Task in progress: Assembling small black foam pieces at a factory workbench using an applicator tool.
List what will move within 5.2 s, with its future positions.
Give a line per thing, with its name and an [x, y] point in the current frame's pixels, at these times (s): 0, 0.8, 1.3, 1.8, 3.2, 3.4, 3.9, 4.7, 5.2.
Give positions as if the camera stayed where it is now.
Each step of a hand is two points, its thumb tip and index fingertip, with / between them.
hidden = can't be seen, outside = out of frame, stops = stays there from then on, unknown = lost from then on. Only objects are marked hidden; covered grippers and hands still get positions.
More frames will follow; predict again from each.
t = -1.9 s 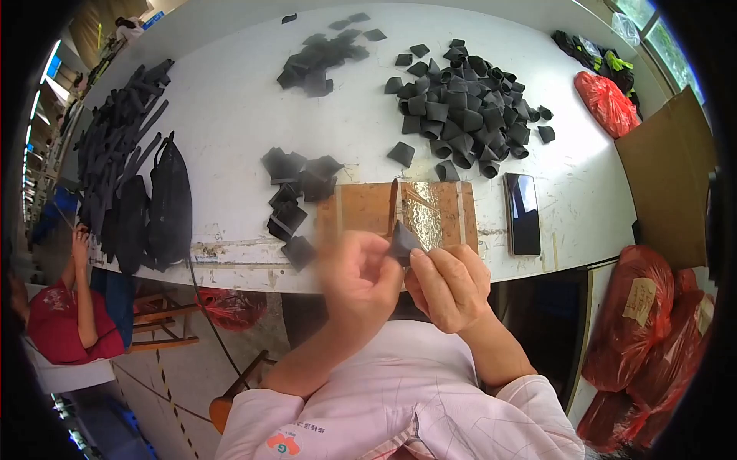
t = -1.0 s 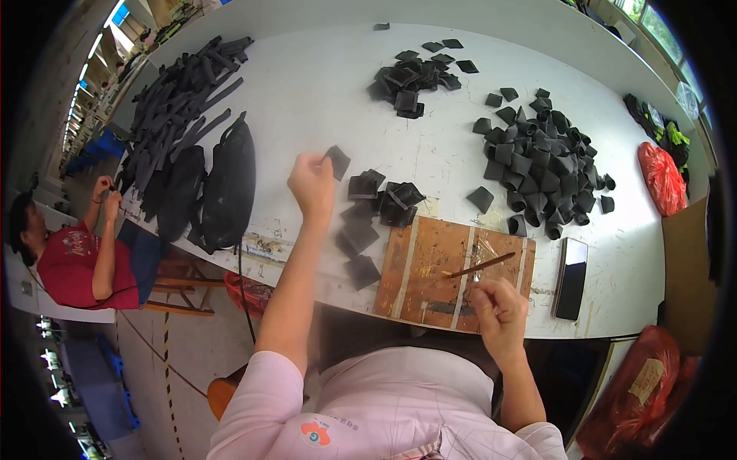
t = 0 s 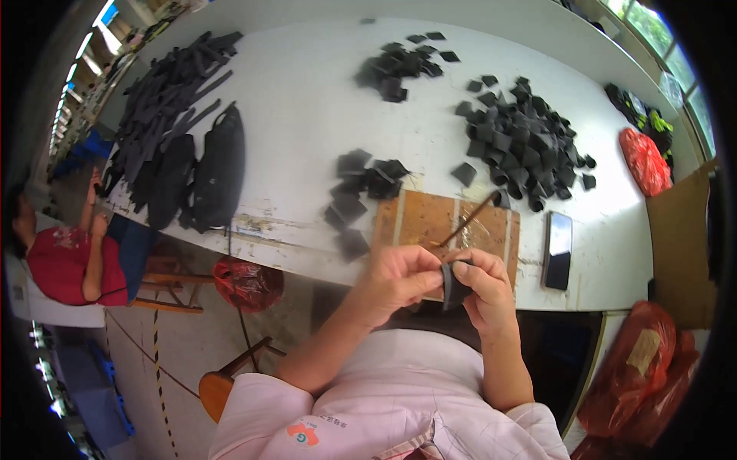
small black foam piece: [455, 284] [450, 260] [465, 253] [482, 212] [544, 172] hidden hidden hidden hidden
left hand: [441, 277]/[442, 272] [446, 250]/[440, 246] [441, 246]/[444, 238] [453, 203]/[453, 194] [417, 184]/[417, 180] [335, 163]/[326, 160] [345, 171]/[340, 172] [434, 265]/[435, 260] [435, 254]/[431, 242]
right hand: [459, 267]/[450, 269] [466, 256]/[464, 251] [480, 247]/[477, 260] [483, 196]/[476, 222] [549, 181]/[537, 198] [550, 181]/[526, 186] [424, 268]/[425, 268] [447, 255]/[448, 257] [451, 255]/[454, 251]

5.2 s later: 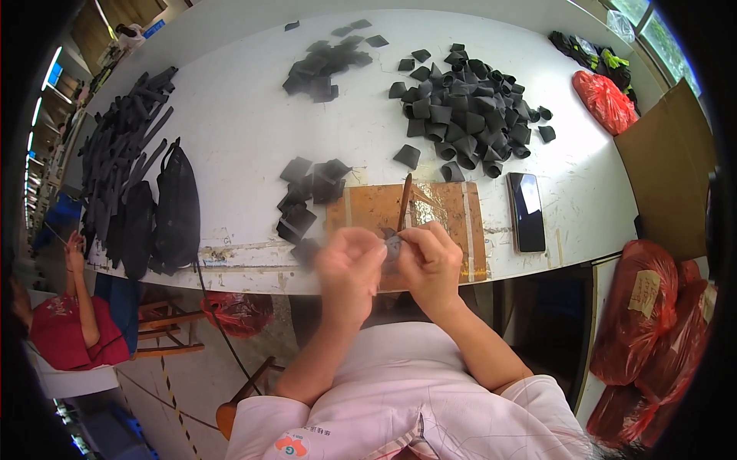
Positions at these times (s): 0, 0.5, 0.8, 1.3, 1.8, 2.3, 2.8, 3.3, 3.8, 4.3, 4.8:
small black foam piece: [391, 245] [404, 223] [402, 203] [385, 193] [391, 197] [394, 196] [400, 206] [393, 207] [447, 183] [415, 219] [413, 223]
left hand: [381, 249]/[373, 237] [371, 213]/[379, 194] [381, 194]/[383, 185] [358, 182]/[366, 176] [377, 196]/[381, 182] [393, 215]/[381, 191] [390, 201]/[380, 204] [377, 194]/[371, 199] [365, 218]/[357, 183] [406, 239]/[401, 232] [405, 242]/[398, 241]
right hand: [399, 245]/[402, 240] [426, 190]/[419, 219] [411, 176]/[406, 203] [393, 216]/[411, 186] [409, 203]/[415, 200] [417, 205]/[418, 196] [405, 213]/[410, 206] [405, 212]/[412, 202] [460, 192]/[458, 207] [424, 229]/[417, 248] [415, 250]/[428, 236]

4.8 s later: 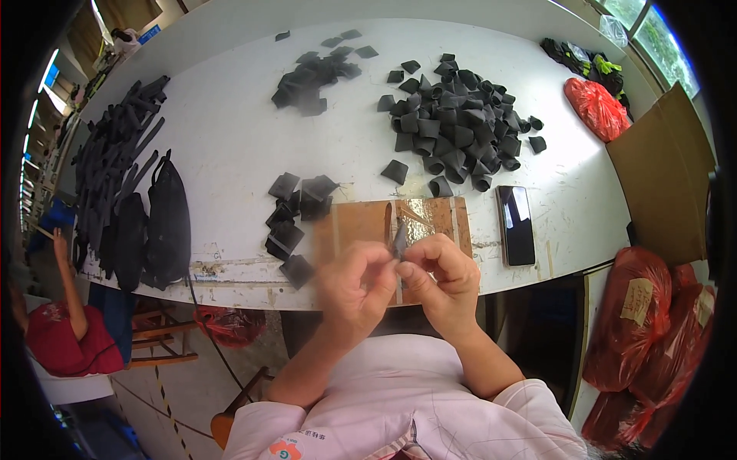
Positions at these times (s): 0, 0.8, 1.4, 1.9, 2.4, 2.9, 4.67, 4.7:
small black foam piece: [283, 185] [337, 232] [381, 269] [393, 262] [394, 261] [389, 248] [501, 77] [498, 86]
left hand: [391, 261]/[384, 260] [272, 185]/[267, 184] [364, 238]/[363, 229] [384, 279]/[381, 276] [378, 269]/[372, 260] [359, 245]/[365, 217] [291, 253]/[282, 246] [286, 262]/[274, 254]
right hand: [401, 269]/[415, 255] [494, 174]/[486, 175] [379, 256]/[371, 262] [399, 266]/[403, 258] [404, 266]/[404, 260] [407, 222]/[401, 251] [482, 135]/[461, 147] [492, 129]/[466, 139]

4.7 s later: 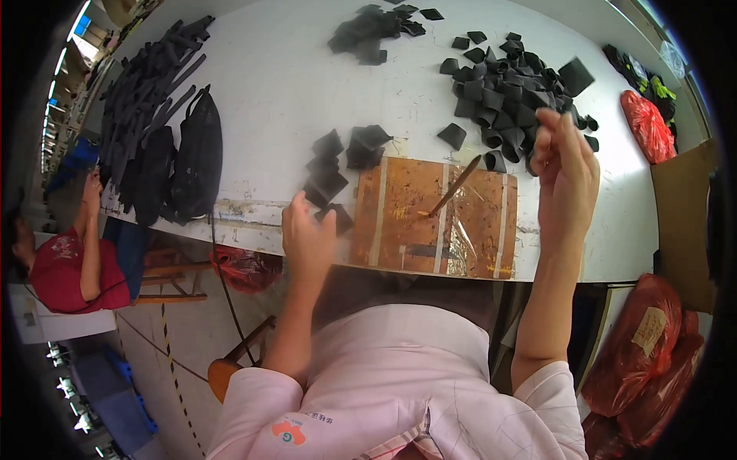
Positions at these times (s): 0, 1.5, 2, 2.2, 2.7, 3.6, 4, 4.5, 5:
small black foam piece: [339, 220] [420, 215] [450, 220] [467, 182] [452, 174] [451, 170] [444, 168] [548, 125] hidden
left hand: [322, 212]/[310, 202] [411, 232]/[412, 232] [419, 212]/[417, 198] [415, 171]/[437, 153] [410, 153]/[432, 140] [402, 160]/[416, 158] [398, 159]/[410, 159] [341, 173]/[336, 164] [298, 182]/[294, 184]
right hand: [570, 117]/[541, 119] [428, 239]/[433, 227] [463, 217]/[455, 234] [489, 146]/[477, 190] [468, 143]/[465, 184] [454, 188]/[471, 174] [452, 188]/[465, 178] [555, 135]/[534, 147] [408, 248]/[406, 253]

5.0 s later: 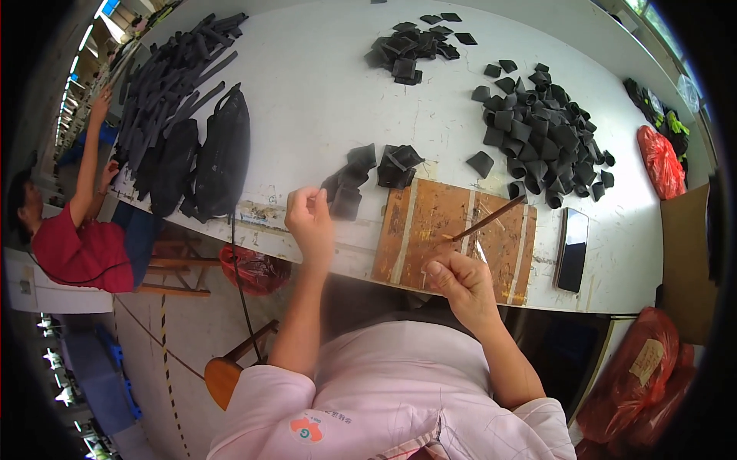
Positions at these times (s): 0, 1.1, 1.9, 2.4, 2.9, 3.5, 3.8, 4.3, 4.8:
small black foam piece: [328, 190] [437, 286] [451, 263] [490, 204] [482, 219] [479, 195] [473, 209] hidden hidden
small black foam piece: [362, 158] [362, 158] [362, 158] [362, 158] [362, 158] [362, 158] [362, 158] [358, 158] [359, 136]
left hand: [325, 192]/[321, 194] [428, 270]/[426, 269] [441, 275]/[446, 253] [461, 194]/[480, 180] [463, 204]/[471, 192] [448, 177]/[460, 171] [447, 198]/[454, 193] [355, 153]/[345, 140] [353, 134]/[344, 133]
right hand: [432, 268]/[428, 272] [464, 273]/[451, 267] [468, 259]/[463, 261] [518, 175]/[509, 207] [495, 197]/[488, 220] [480, 222]/[503, 198] [482, 224]/[494, 215] [547, 180]/[520, 190] [440, 269]/[437, 270]

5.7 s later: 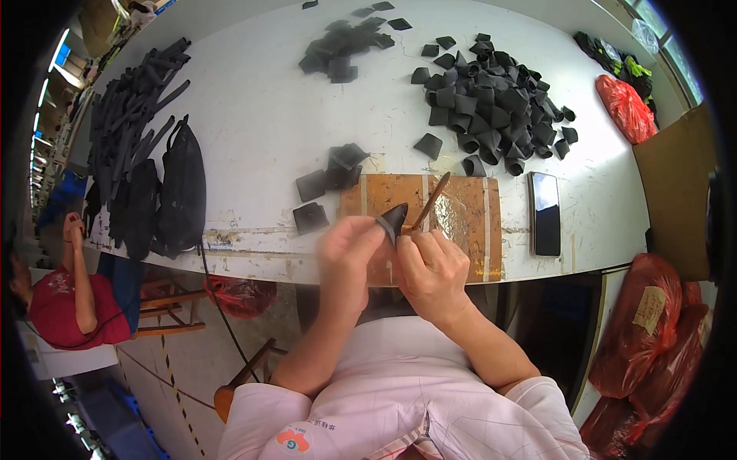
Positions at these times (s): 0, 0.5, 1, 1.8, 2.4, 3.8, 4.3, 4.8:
small black foam piece: [393, 222] [395, 227] [409, 243] [430, 193] [414, 181] [412, 197] hidden hidden
small black foam piece: [310, 217] [310, 217] [310, 217] [310, 217] [310, 217] [310, 217] [311, 215] [397, 263]
left hand: [377, 226]/[381, 224] [381, 232]/[382, 229] [394, 238]/[388, 219] [437, 197]/[426, 146] [370, 162]/[378, 164] [415, 188]/[412, 181] [296, 215]/[288, 209] [380, 234]/[384, 224]
right hand: [402, 254]/[407, 250] [405, 240]/[405, 232] [433, 236]/[425, 246] [443, 195]/[456, 169] [429, 215]/[445, 163] [430, 196]/[434, 189] [461, 187]/[447, 193] [395, 259]/[394, 263]

